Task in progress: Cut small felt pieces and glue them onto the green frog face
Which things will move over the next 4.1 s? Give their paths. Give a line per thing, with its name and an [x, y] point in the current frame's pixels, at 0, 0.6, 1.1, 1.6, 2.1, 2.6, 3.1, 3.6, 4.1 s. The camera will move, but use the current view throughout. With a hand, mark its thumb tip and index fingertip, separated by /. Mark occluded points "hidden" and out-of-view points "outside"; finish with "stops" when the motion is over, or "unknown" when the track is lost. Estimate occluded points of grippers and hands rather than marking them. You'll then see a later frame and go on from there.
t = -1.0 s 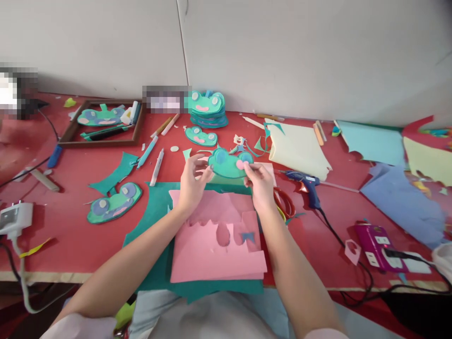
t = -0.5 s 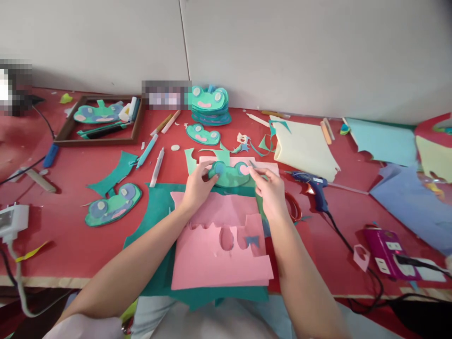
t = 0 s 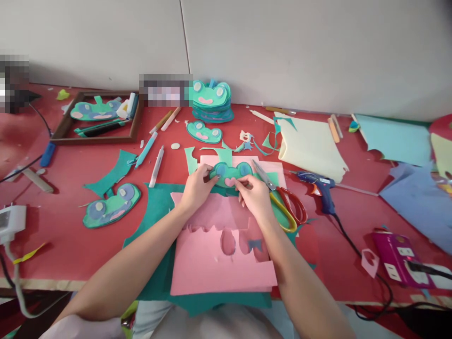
green felt frog face with blue eyes: [230, 175] [231, 174] [228, 168] [224, 170] [225, 171] [226, 171] stops
left hand: [217, 177]/[214, 175] [222, 183]/[216, 179] [217, 175]/[210, 173] [224, 176]/[221, 181] [225, 179]/[223, 182] [225, 179]/[222, 188] [224, 175]/[222, 181] [225, 179]/[225, 185] [227, 179]/[227, 185]
right hand: [233, 178]/[236, 186] [233, 180]/[241, 187] [252, 170]/[255, 170] [245, 171]/[250, 185] [233, 178]/[236, 191] [230, 180]/[239, 195] [243, 175]/[253, 163] [232, 180]/[234, 178] [233, 178]/[235, 180]

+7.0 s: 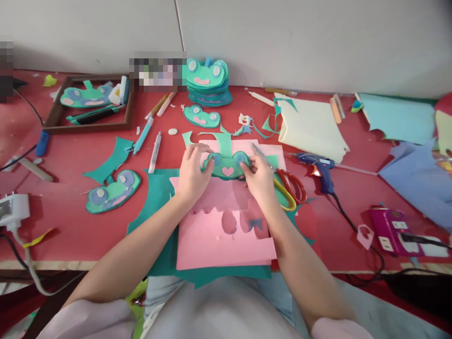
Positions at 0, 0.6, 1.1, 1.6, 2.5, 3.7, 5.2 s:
blue hot glue gun: [320, 167] [320, 167] [321, 165] [307, 160] [277, 149] [273, 152] [273, 152]
left hand: [210, 160]/[213, 154] [225, 177]/[230, 175] [223, 175]/[230, 176] [223, 175]/[229, 176] [218, 168]/[224, 167] [221, 172]/[226, 167] [217, 170]/[224, 168]
right hand: [242, 164]/[243, 163] [276, 158]/[275, 152] [319, 170]/[326, 174] unknown

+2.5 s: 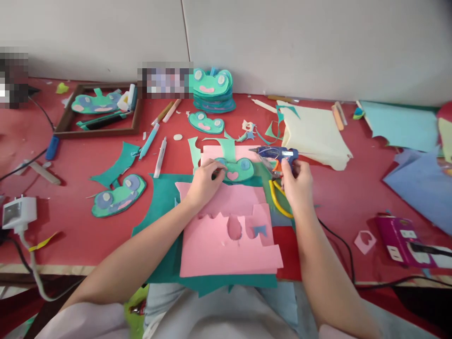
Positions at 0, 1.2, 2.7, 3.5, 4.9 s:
blue hot glue gun: [282, 155] [278, 157] [277, 157] [277, 157] [261, 161]
right hand: [285, 162]/[287, 164] [277, 163]/[282, 166] [278, 164]/[282, 166] [269, 166]/[282, 167] [262, 175]/[270, 168]

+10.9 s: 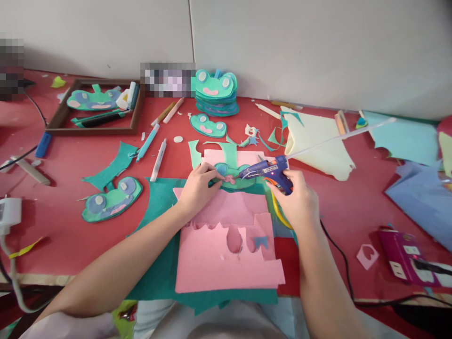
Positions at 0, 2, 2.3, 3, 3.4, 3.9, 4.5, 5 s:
blue hot glue gun: [273, 169] [318, 170] [314, 170] [322, 179] [321, 177] [326, 182] stops
right hand: [269, 183]/[280, 174] [311, 178]/[315, 180] [307, 179]/[311, 182] [314, 187]/[326, 185] [325, 176]/[327, 174] [245, 177]/[240, 177] [237, 183]/[235, 184] [237, 182]/[233, 183]

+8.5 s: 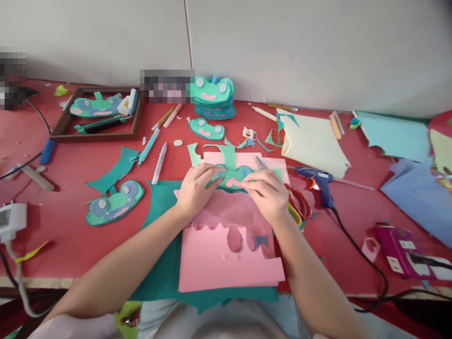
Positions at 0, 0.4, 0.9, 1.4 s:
small pink felt heart: [231, 183] [224, 193] stops
left hand: [221, 179]/[225, 172] [229, 191]/[234, 185] [230, 190]/[232, 188] [228, 190]/[229, 189]
right hand: [242, 186]/[242, 188] [236, 193]/[235, 197] stops

